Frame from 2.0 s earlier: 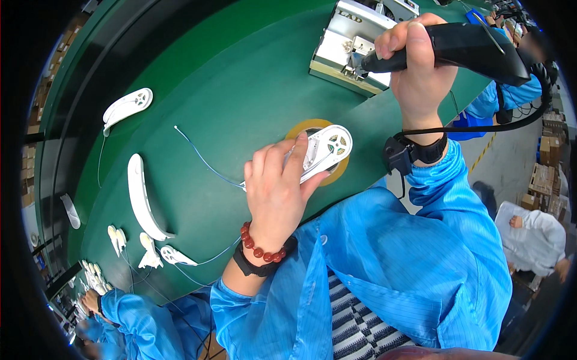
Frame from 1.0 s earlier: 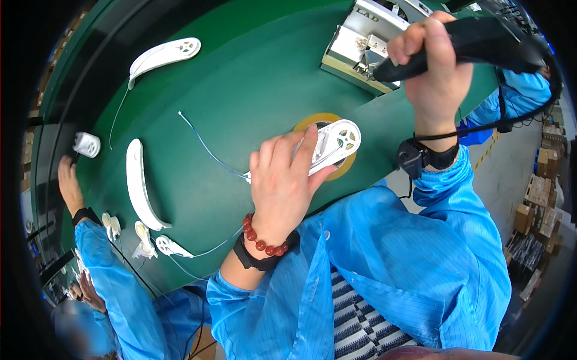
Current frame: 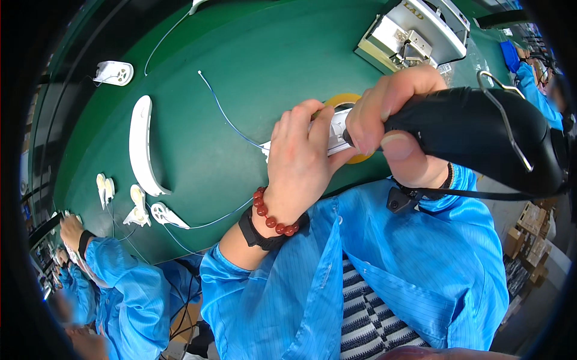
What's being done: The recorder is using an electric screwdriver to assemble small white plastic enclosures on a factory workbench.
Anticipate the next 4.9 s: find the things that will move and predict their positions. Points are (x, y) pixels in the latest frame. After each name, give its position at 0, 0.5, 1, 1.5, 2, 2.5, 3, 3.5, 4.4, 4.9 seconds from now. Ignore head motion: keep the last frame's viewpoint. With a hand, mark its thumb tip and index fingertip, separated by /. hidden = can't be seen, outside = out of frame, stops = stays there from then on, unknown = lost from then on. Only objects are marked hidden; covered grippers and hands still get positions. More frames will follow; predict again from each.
black electric screwdriver: (464, 130) (462, 173) (473, 135) (473, 134) (543, 127) (499, 60) (498, 58) (504, 69) (515, 107) (521, 116)
white plastic enclosure with wire: (332, 135) (330, 136) outside outside outside outside outside outside outside outside
white plastic enclosure with wire: (197, 4) (197, 4) (197, 4) outside (319, 102) (331, 126) (336, 122) stops
white plastic enclosure with wire: (114, 73) (114, 73) (114, 73) (114, 73) (114, 73) (114, 73) outside outside outside outside
left hand: (346, 150)/(328, 110) (335, 152)/(326, 114) outside outside (268, 137)/(250, 107) (300, 164)/(284, 109) outside outside (182, 3)/(180, 4) (282, 36)/(273, 16)
right hand: (370, 142)/(380, 91) (394, 202)/(393, 145) (430, 122)/(440, 103) (438, 122)/(436, 104) (543, 123)/(539, 95) (467, 37)/(465, 29) (461, 35)/(462, 28) (489, 61)/(480, 45) (503, 100)/(491, 81) (515, 117)/(502, 85)

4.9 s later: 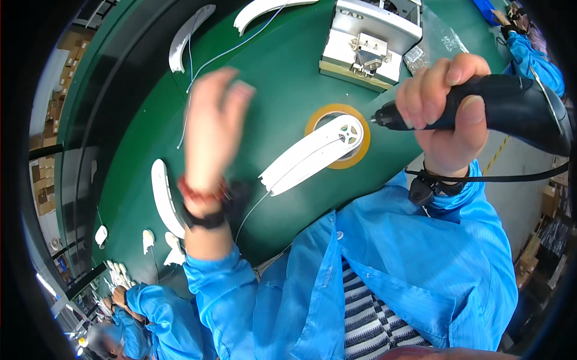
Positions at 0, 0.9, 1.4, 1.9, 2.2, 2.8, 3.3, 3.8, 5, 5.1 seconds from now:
black electric screwdriver: (487, 103) (412, 60) (412, 67) (410, 54) (408, 119) (435, 139) (440, 66) (423, 80) (459, 141) (457, 143)
white plastic enclosure with wire: (311, 156) (316, 162) (314, 164) (316, 161) (313, 160) (316, 161) (294, 156) (322, 150) (308, 148) (308, 148)
left hand: (245, 91)/(232, 73) (329, 177)/(307, 145) (328, 177)/(305, 147) (329, 176)/(307, 144) (326, 174)/(303, 143) (327, 174)/(304, 143) (298, 175)/(278, 142) (320, 168)/(307, 127) (322, 168)/(317, 164) (325, 170)/(318, 165)
right hand: (476, 110)/(455, 71) (383, 63)/(353, 53) (383, 76)/(347, 62) (381, 61)/(347, 50) (317, 143)/(326, 102) (317, 175)/(325, 118) (395, 67)/(394, 58) (369, 86)/(377, 63) (505, 208)/(454, 118) (499, 209)/(450, 116)

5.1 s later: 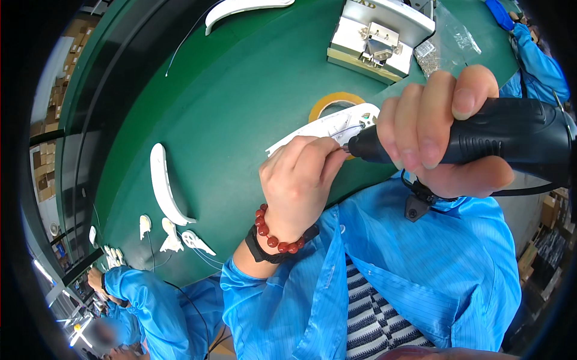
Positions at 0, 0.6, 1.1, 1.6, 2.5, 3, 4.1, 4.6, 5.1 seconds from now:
black electric screwdriver: (478, 137) (470, 130) (464, 135) (456, 131) (478, 30) (457, 16) (448, 77) (412, 67) (411, 80)
white plastic enclosure with wire: (320, 130) (320, 130) (334, 130) (334, 131) (335, 131) (334, 126) (326, 130) (321, 127) (319, 132)
left hand: (336, 153)/(330, 147) (349, 156)/(340, 150) (343, 153)/(334, 116) unknown
right hand: (509, 206)/(475, 110) (495, 197)/(448, 98) (448, 162)/(430, 100) (428, 154)/(416, 103) (459, 17)/(440, 5) (416, 3)/(417, 6) (451, 94)/(405, 41) (374, 99)/(355, 61) (366, 107)/(358, 68)

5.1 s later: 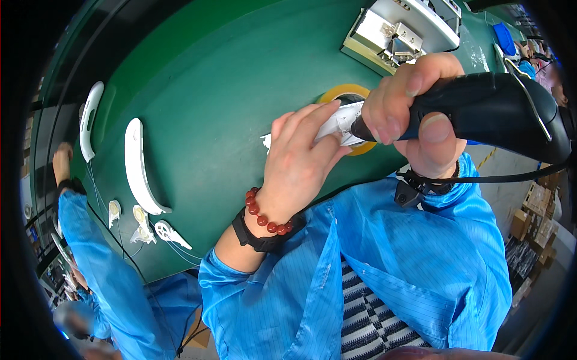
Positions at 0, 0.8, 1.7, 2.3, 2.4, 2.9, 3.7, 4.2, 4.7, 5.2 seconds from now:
black electric screwdriver: (473, 110) (491, 199) (459, 208) (514, 64) (512, 60) (502, 50) (425, 82) (489, 85) (530, 171) (541, 212)
white plastic enclosure with wire: (329, 126) (268, 52) outside outside outside outside outside hidden hidden hidden
white plastic enclosure with wire: (88, 120) (88, 120) (110, 62) (129, 43) (109, 46) (285, 138) (321, 151) (319, 156) (329, 170) (329, 170)
left hand: (342, 154)/(336, 138) (251, 86)/(246, 73) (102, 77)/(98, 82) (125, 70)/(117, 76) (114, 72)/(107, 81) (248, 176)/(243, 157) (311, 166)/(306, 129) (285, 152)/(286, 130) (313, 142)/(310, 129) (313, 150)/(319, 141)
right hand: (423, 121)/(417, 75) (455, 225)/(471, 162) (391, 190)/(416, 167) (467, 27)/(469, 30) (469, 23)/(469, 27) (448, 18)/(451, 28) (349, 73)/(385, 33) (426, 65)/(458, 31) (544, 229)/(549, 113) (541, 254)/(554, 151)

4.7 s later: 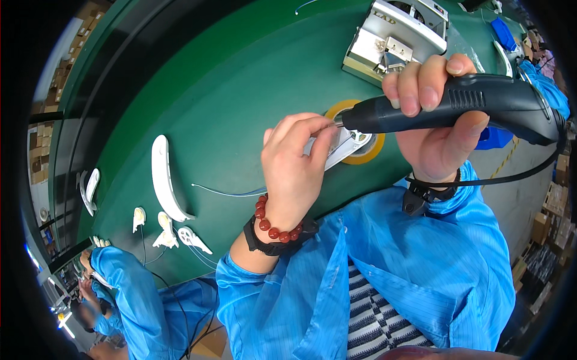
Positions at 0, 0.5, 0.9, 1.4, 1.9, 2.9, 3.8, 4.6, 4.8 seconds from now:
black electric screwdriver: (455, 102) (471, 121) (469, 118) (450, 98) (438, 70) (483, 45) (463, 28) (452, 146) (449, 145)
left hand: (327, 132)/(324, 122) (327, 137)/(331, 129) (340, 141)/(335, 122) (346, 154)/(329, 121) (349, 154)/(329, 122) (350, 167)/(329, 123) (348, 160)/(332, 121) (346, 163)/(334, 120) (344, 162)/(334, 121)
right hand: (494, 141)/(455, 62) (497, 158)/(457, 78) (476, 156)/(429, 71) (401, 118)/(391, 67) (393, 91)/(369, 52) (462, 32)/(448, 23) (430, 17)/(428, 27) (447, 186)/(432, 125) (442, 184)/(426, 126)

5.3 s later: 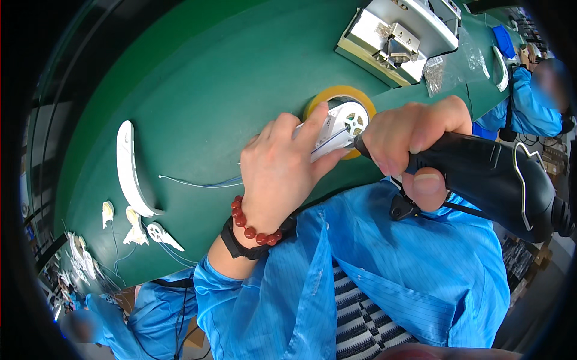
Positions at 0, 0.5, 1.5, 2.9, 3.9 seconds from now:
black electric screwdriver: (464, 169) (516, 83) (491, 40) (451, 138) (488, 193)
white plastic enclosure with wire: (323, 137) (325, 136) (323, 134) (312, 137) (289, 122)
left hand: (330, 153)/(324, 111) (328, 157)/(319, 125) (323, 164)/(316, 147) (318, 164)/(305, 158) (313, 139)/(308, 131)
right hand: (415, 190)/(423, 131) (498, 59)/(488, 46) (454, 19)/(445, 20) (340, 176)/(345, 103) (487, 252)/(511, 194)

